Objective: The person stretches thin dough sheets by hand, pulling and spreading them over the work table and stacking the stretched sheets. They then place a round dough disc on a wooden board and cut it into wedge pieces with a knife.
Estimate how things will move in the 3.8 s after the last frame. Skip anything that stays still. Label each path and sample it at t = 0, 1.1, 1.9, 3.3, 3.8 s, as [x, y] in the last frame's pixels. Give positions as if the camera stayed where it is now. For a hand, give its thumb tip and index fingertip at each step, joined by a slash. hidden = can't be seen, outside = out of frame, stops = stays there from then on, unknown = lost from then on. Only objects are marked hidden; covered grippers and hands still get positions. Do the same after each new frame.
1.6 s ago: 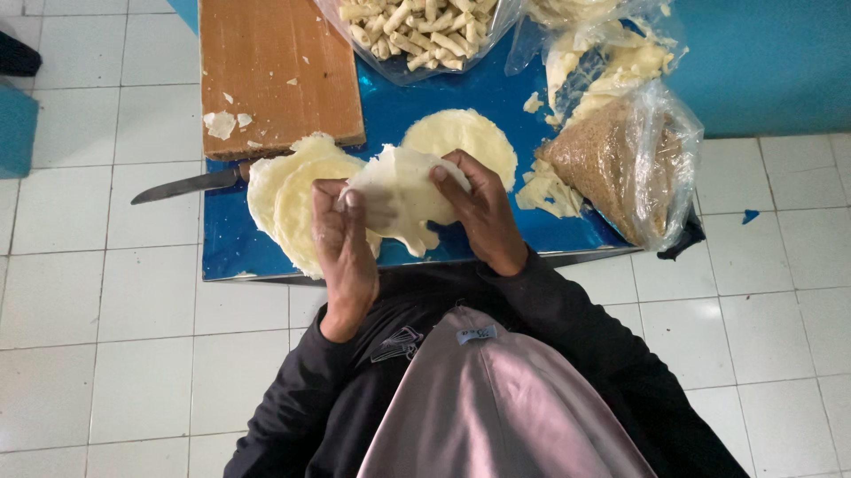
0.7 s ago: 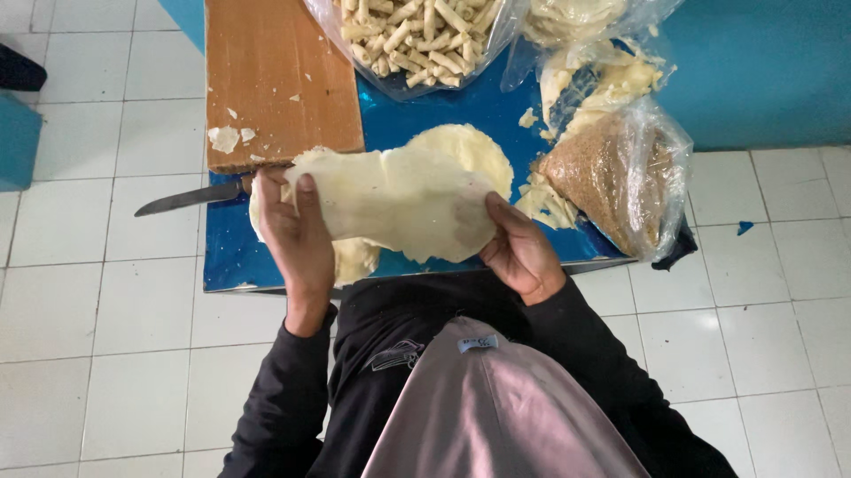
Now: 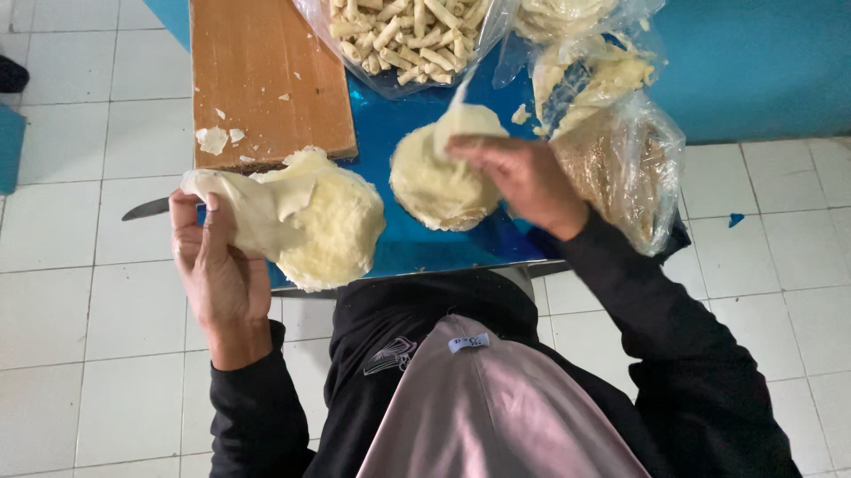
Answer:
thin round dough sheet: [253, 212] [462, 125] [444, 170] [455, 164] [455, 164]
thin round dough sheet: [459, 130] [456, 204] hidden hidden hidden
thin round dough sheet: [332, 223] [332, 223] [332, 223] [319, 217] [309, 199]
left hand: [209, 197]/[206, 189] [424, 118]/[421, 76] [422, 188]/[397, 143] [281, 227]/[262, 223] [294, 209]/[299, 192]
right hand: [474, 162]/[455, 153] [515, 110]/[486, 106] [483, 174]/[484, 130] [377, 210]/[369, 188] [322, 228]/[338, 198]

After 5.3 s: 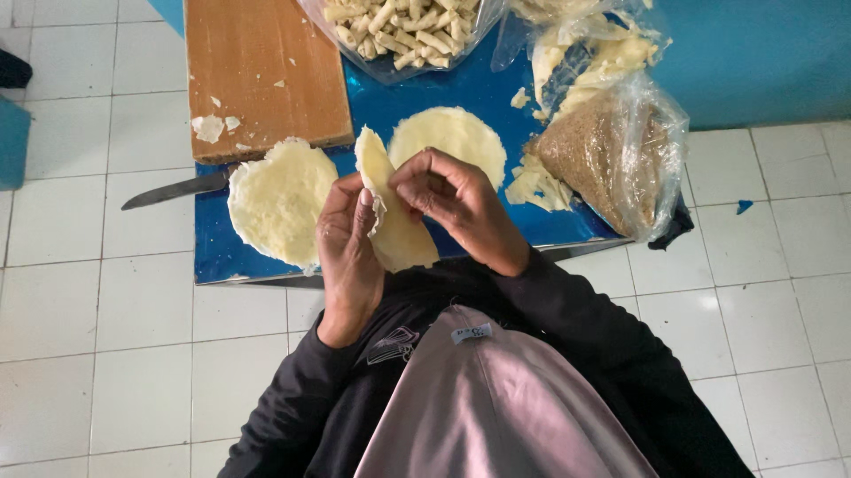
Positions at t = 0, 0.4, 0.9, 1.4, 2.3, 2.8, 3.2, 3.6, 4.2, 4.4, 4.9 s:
thin round dough sheet: [391, 210] [395, 210] [393, 211] [391, 183] [372, 186] [371, 192] [305, 178] [294, 192] [448, 164] stops
thin round dough sheet: hidden hidden hidden hidden hidden [439, 189] [494, 128] [462, 152] hidden hidden hidden
left hand: [365, 192]/[377, 180] [363, 194]/[392, 194] [383, 198]/[389, 198] [358, 198]/[367, 194] [357, 181]/[369, 165] [340, 164]/[346, 139] [241, 159]/[245, 146] [232, 177]/[238, 139] [421, 128]/[413, 118] [415, 132]/[407, 124] [415, 130]/[404, 110]
right hand: [401, 189]/[395, 184] [397, 203]/[398, 202] [420, 197]/[412, 199] [445, 179]/[421, 182] [386, 197]/[391, 152] [462, 163]/[438, 151] [541, 100]/[522, 83] [340, 120]/[311, 109] [468, 135]/[485, 127] [470, 131]/[483, 118] [464, 135]/[464, 93]

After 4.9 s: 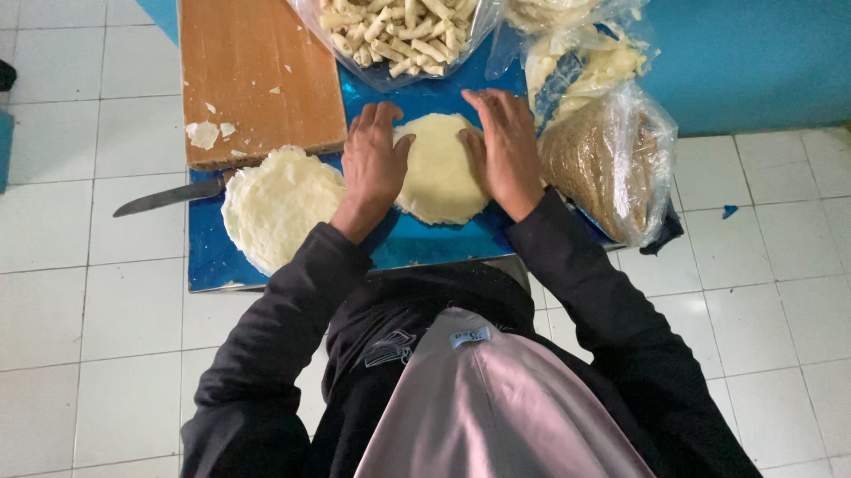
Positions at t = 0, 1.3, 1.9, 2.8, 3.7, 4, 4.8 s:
thin round dough sheet: [440, 169] [443, 147] [443, 147] [443, 147] [443, 147] [443, 147] hidden
thin round dough sheet: [279, 207] [278, 216] [406, 202] [392, 215] [377, 208] [320, 202] [290, 212]
thin round dough sheet: hidden hidden hidden hidden [440, 203] [470, 200] [439, 166]
left hand: [409, 137]/[398, 116] [278, 229]/[287, 209] [390, 193]/[395, 199] [345, 219]/[353, 226] [327, 202]/[334, 203] [250, 200]/[263, 184] [249, 222]/[242, 212]
right hand: [458, 141]/[458, 101] [321, 243]/[312, 226] [419, 198]/[415, 195] [432, 195]/[405, 180] [485, 196]/[464, 189] [529, 187]/[513, 182] [476, 204]/[448, 185]

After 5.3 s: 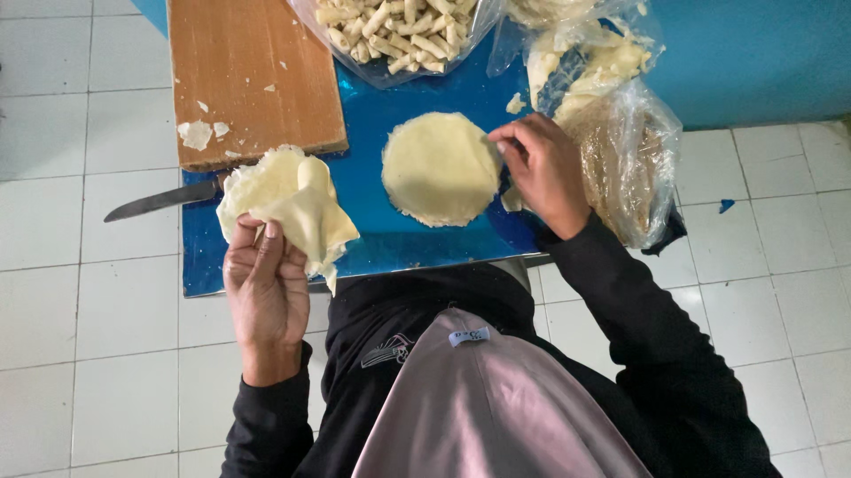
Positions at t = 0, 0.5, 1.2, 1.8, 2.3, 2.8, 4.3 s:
thin round dough sheet: [299, 212] [337, 218] [378, 215] [340, 235] [370, 246] [376, 241] [221, 261]
left hand: [270, 228]/[263, 221] [316, 226]/[318, 223] [372, 214]/[374, 218] [317, 240]/[325, 230] [338, 233]/[332, 232] [355, 226]/[355, 214] [174, 227]/[164, 230]
right hand: [499, 147]/[497, 140] [496, 139]/[502, 138] [404, 209]/[401, 203] [342, 261]/[343, 236] [391, 187]/[387, 202] [375, 219]/[370, 200] [559, 117]/[543, 104]

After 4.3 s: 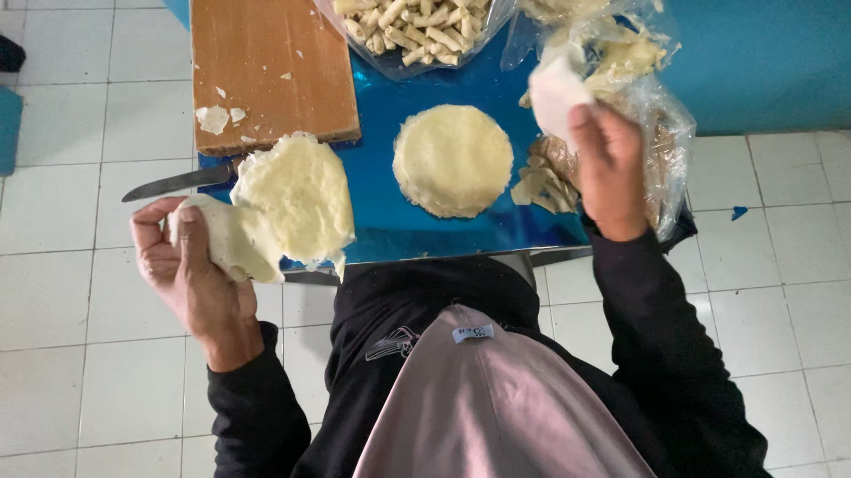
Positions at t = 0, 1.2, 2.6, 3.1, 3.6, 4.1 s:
thin round dough sheet: [233, 242] [456, 159] [463, 143] stops
thin round dough sheet: [295, 197] [295, 197] [307, 197] [338, 187] [370, 161] [382, 167]
left hand: [188, 209]/[178, 212] [446, 119]/[441, 96] [280, 204]/[247, 197] [340, 220]/[325, 207] [383, 174]/[359, 158] [383, 185]/[376, 160]
right hand: [571, 113]/[555, 100] [478, 128]/[477, 124] [411, 177]/[402, 142] [350, 185]/[350, 169] [396, 176]/[386, 160] [389, 186]/[395, 179]

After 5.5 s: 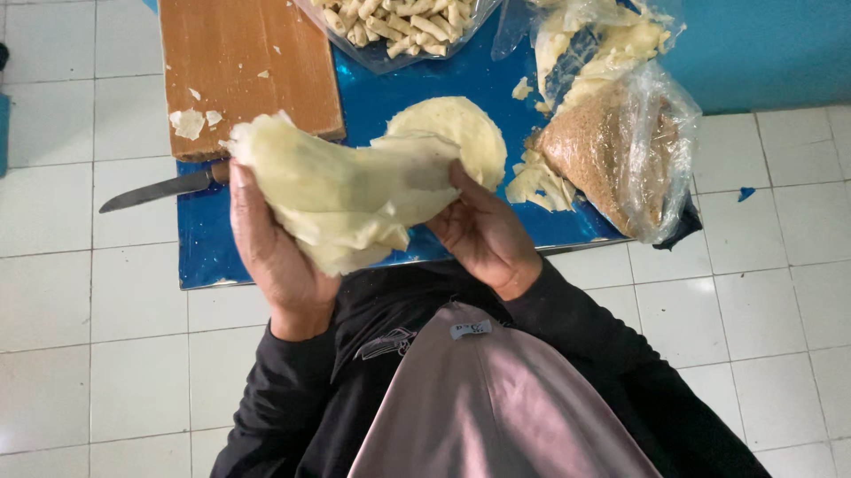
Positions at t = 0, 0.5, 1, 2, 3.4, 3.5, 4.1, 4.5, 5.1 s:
thin round dough sheet: [326, 193] [233, 225] [292, 224] [383, 203] [316, 215] [325, 203] [292, 230] [300, 232] [315, 232]
thin round dough sheet: [419, 173] [529, 140] [438, 152] [438, 155] [438, 155] [438, 155] [438, 155] hidden hidden
thin round dough sheet: hidden hidden hidden hidden [526, 147] [536, 112] [499, 69] [444, 150] [431, 158]
left hand: [230, 176]/[257, 130] [163, 220]/[163, 173] [238, 188]/[263, 166] [377, 186]/[375, 195] [249, 188]/[245, 193] [262, 189]/[259, 194] [227, 207]/[241, 208] [248, 211]/[248, 199] [276, 218]/[279, 198]
right hand: [462, 163]/[428, 166] [587, 122]/[551, 109] [455, 201]/[428, 171] [392, 236]/[386, 180] [577, 134]/[552, 128] [596, 101]/[575, 96] [550, 26]/[533, 21] [435, 188]/[412, 168] [428, 148]/[411, 137]

